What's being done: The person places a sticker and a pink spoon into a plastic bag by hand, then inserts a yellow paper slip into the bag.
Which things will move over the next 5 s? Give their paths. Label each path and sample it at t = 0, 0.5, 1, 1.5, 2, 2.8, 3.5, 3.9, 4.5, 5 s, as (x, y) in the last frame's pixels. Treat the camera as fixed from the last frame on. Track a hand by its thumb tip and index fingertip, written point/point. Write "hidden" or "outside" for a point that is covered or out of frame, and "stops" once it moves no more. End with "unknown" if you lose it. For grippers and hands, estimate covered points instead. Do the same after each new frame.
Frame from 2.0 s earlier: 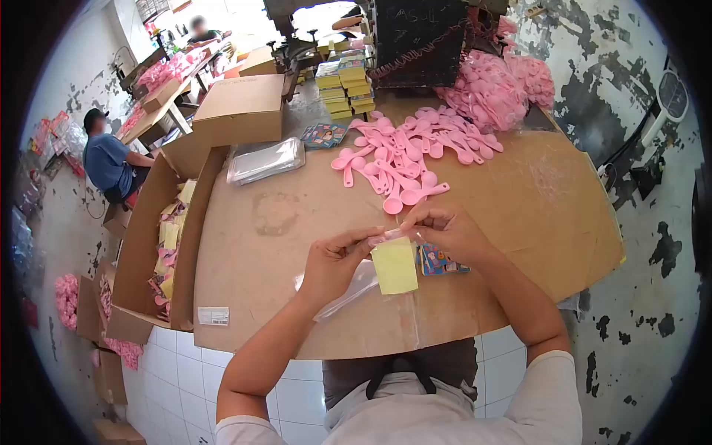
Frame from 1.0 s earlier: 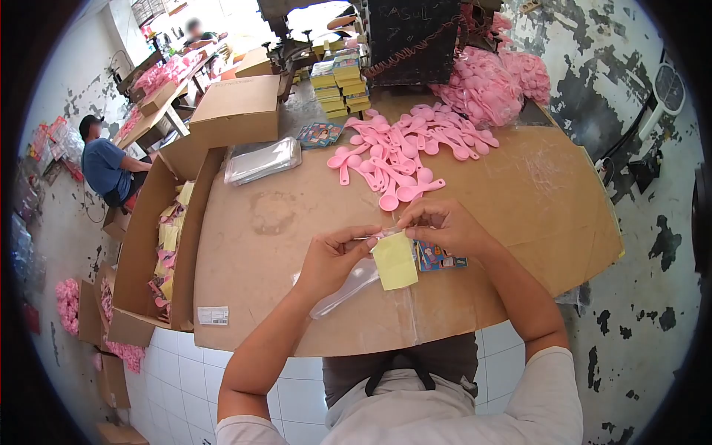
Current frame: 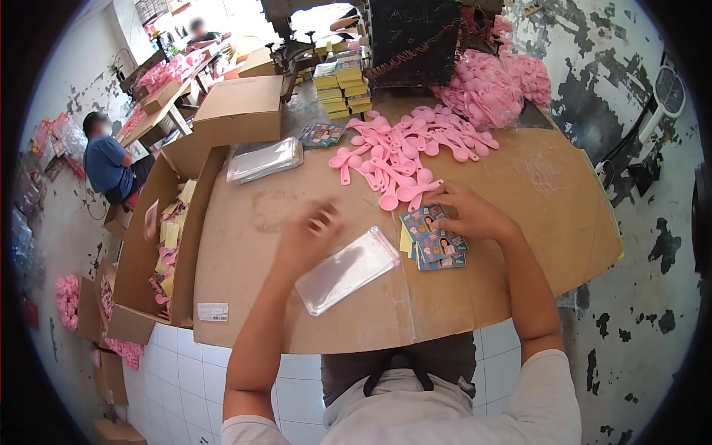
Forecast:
clear plastic bag: (347, 270) (351, 270) (348, 268) (351, 236) (353, 264) (359, 269) (363, 266) (363, 265) (364, 273) (365, 280)
blue sticker card with yellow back: (426, 224) (425, 210) (423, 224) (404, 236) (404, 217) (389, 235) (370, 259) (367, 259) (370, 271) (373, 278)
pink plastic spoon: (417, 190) (417, 190) (417, 190) (417, 190) (417, 190) (417, 190) (416, 191) (415, 210) (406, 236) (383, 262)
left hand: (343, 224)/(337, 207) (357, 242)/(351, 234) (356, 235)/(357, 230) (343, 223)/(345, 217) (370, 247)/(372, 227) (377, 246)/(374, 220) (375, 248)/(376, 224) (371, 240)/(372, 223) (380, 254)/(384, 239) (382, 257)/(391, 243)
right hand: (436, 225)/(427, 205) (436, 209)/(431, 199) (433, 222)/(420, 214) (409, 233)/(401, 225) (412, 215)/(407, 201) (399, 228)/(394, 216) (429, 196)/(425, 185) (427, 210)/(420, 201) (420, 233)/(414, 226) (395, 249)/(375, 212)

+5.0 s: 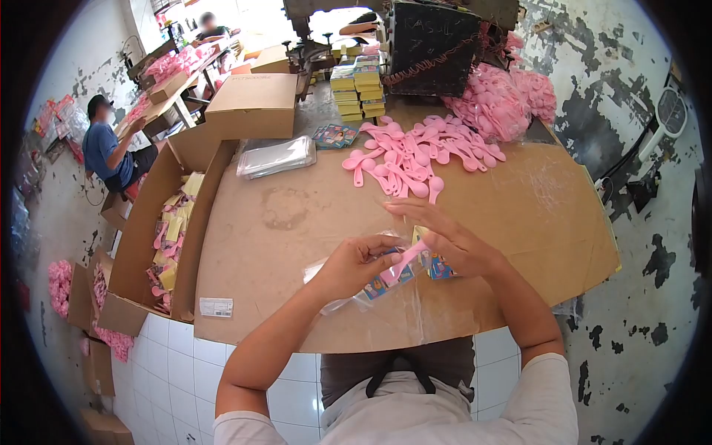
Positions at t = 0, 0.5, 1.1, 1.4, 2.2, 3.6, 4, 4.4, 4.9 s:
clear plastic bag: (380, 279) (384, 289) (397, 244) (393, 252) (393, 251) (406, 256) (407, 255) (400, 242) (147, 202)
blue sticker card with yellow back: (385, 279) (388, 298) (402, 263) (396, 271) (395, 268) (406, 257) (407, 256) (401, 243) (149, 199)
pink plastic spoon: (404, 261) (381, 299) (400, 238) hidden hidden (405, 279) (407, 279) (403, 270) (143, 205)
left hand: (397, 258)/(405, 245) (392, 273)/(410, 260) (395, 251)/(398, 218) (387, 246)/(386, 219) (387, 242)/(389, 218) (383, 238)/(391, 227) (384, 238)/(390, 228) (387, 242)/(390, 226) (330, 202)/(332, 193)
right hand: (415, 250)/(396, 213) (415, 272)/(404, 263) (411, 231)/(408, 221) (409, 218)/(405, 203) (551, 160)/(546, 151) (427, 230)/(417, 227) (424, 235)/(414, 222) (419, 243)/(409, 213) (450, 241)/(443, 224)

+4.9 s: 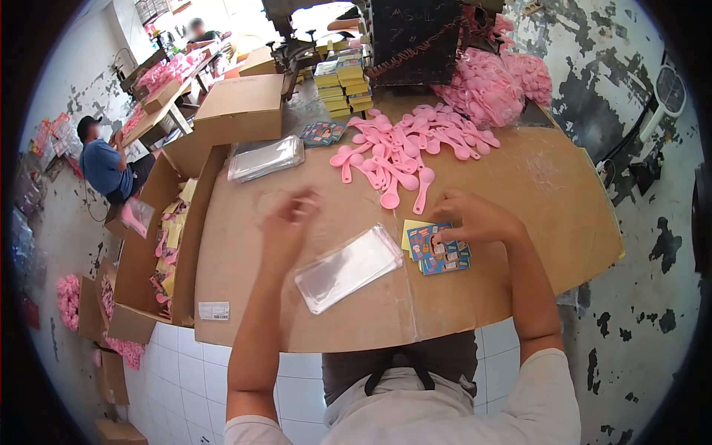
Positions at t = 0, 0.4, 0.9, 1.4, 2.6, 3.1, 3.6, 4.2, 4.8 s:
clear plastic bag: (348, 268) (354, 268) (351, 264) (356, 265) (358, 267) (355, 270) (364, 272) (369, 272) (372, 282)
blue sticker card with yellow back: (443, 248) (439, 236) (414, 223) (410, 213) (405, 242) (404, 238) (374, 267) (376, 266) (380, 275)
pink plastic spoon: (424, 188) (424, 188) (424, 188) (424, 188) (424, 188) (424, 188) (424, 188) (429, 196) (405, 223)
left hand: (314, 202)/(316, 192) (360, 244)/(356, 233) (362, 240)/(358, 221) (373, 250)/(367, 222) (382, 258)/(376, 221) (379, 250)/(370, 217) (377, 246)/(373, 220) (379, 244)/(378, 223) (385, 247)/(388, 235)
right hand: (441, 235)/(433, 217) (443, 223)/(440, 214) (421, 213)/(416, 205) (420, 207)/(416, 195) (412, 234)/(401, 225) (414, 226)/(404, 214) (403, 241)/(394, 229) (430, 186)/(424, 166) (415, 210)/(411, 182)

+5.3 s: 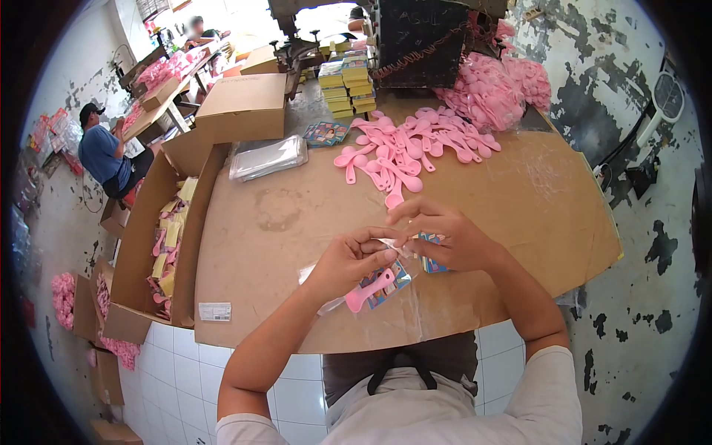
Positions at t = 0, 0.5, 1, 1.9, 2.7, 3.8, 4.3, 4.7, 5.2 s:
clear plastic bag: (377, 283) (408, 235) (401, 253) (398, 260) (387, 254) (399, 247) (402, 252) (403, 252) (391, 236)
blue sticker card with yellow back: (384, 283) (414, 239) (401, 260) (398, 273) (388, 267) (399, 249) (402, 252) (403, 252) (393, 236)
pink plastic spoon: (368, 291) (405, 232) (404, 286) hidden hidden (399, 277) (405, 276) (407, 276) (398, 269)
left hand: (392, 252)/(397, 237) (398, 257)/(396, 216) (384, 235)/(391, 218) (387, 241)/(386, 214) (378, 238)/(377, 214) (375, 230)/(379, 222) (373, 236)/(383, 226) (380, 238)/(384, 226) (374, 236)/(374, 224)
right hand: (411, 245)/(402, 242) (429, 214)/(427, 208) (416, 224)/(411, 213) (404, 227)/(403, 212) (556, 155)/(552, 146) (411, 223)/(404, 219) (421, 225)/(410, 224) (417, 231)/(408, 223) (415, 232)/(403, 212)

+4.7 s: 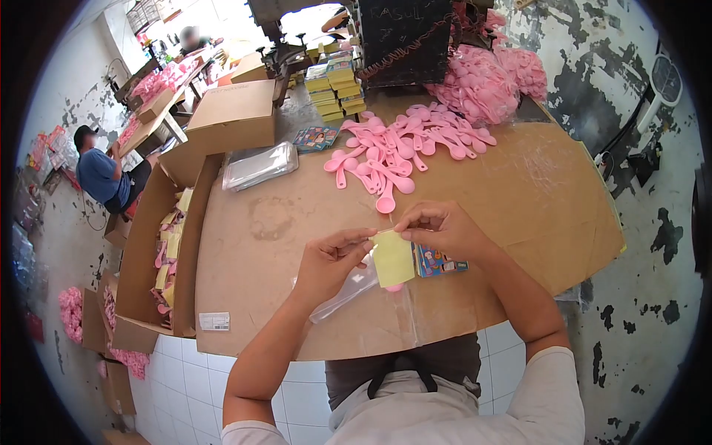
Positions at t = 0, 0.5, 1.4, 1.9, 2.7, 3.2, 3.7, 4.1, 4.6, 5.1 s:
clear plastic bag: (393, 258) (379, 242) hidden hidden hidden hidden hidden hidden hidden hidden
blue sticker card with yellow back: (393, 258) (381, 242) hidden hidden hidden hidden hidden hidden hidden hidden
clear plastic bag: hidden (343, 293) (352, 276) (347, 275) (348, 233) (349, 283) (357, 281) (360, 278) (361, 273) (369, 277)
blue sticker card with yellow back: (443, 258) (443, 258) (442, 240) (396, 271) (394, 263) (395, 245) (378, 248) (372, 264) (366, 265) (373, 272)
pink plastic spoon: (399, 180) (399, 180) (399, 180) (399, 180) (399, 180) (399, 180) (399, 180) (399, 180) (395, 174) (404, 205)
left hand: (369, 245)/(373, 231) (362, 243)/(362, 231) (359, 258)/(350, 244) (359, 260)/(355, 231) (331, 226)/(340, 228) (370, 253)/(374, 251) (372, 248)/(373, 242) (375, 250)/(378, 242) (370, 246)/(375, 239) (380, 253)/(384, 245)
right hand: (406, 236)/(396, 229) (404, 237)/(391, 217) (443, 225)/(438, 219) (394, 270)/(387, 264) (393, 257)/(387, 247) (399, 242)/(392, 223) (394, 243)/(387, 224) (391, 249)/(385, 238) (391, 174)/(389, 161) (404, 202)/(404, 155)

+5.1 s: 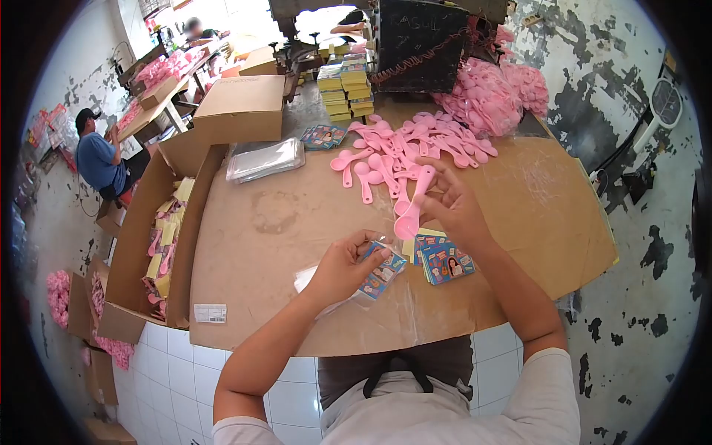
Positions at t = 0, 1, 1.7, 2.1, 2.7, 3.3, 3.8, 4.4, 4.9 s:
clear plastic bag: (375, 274) (379, 282) (404, 248) (387, 250) (386, 272) (382, 256) (389, 256) (395, 259) (398, 259)
blue sticker card with yellow back: (379, 269) (385, 281) (411, 254) (390, 263) (387, 285) (383, 271) (389, 266) (395, 260) (398, 259)
pink plastic spoon: (414, 206) (380, 282) (404, 245) hidden hidden hidden hidden (396, 285) (403, 284)
left hand: (388, 251)/(390, 243) (391, 258)/(400, 252) (380, 261)/(390, 224) (381, 241)/(383, 221) (384, 258)/(385, 224) (374, 241)/(375, 217) (374, 233)/(378, 220) (375, 238)/(380, 228) (372, 240)/(382, 232)
right hand: (415, 202)/(417, 158) (416, 225)/(395, 210) (413, 234)/(395, 211) (403, 218)/(396, 199) (396, 229)/(392, 218) (560, 187)/(556, 167) (407, 246)/(398, 232) (412, 232)/(407, 228) (417, 237)/(409, 231)

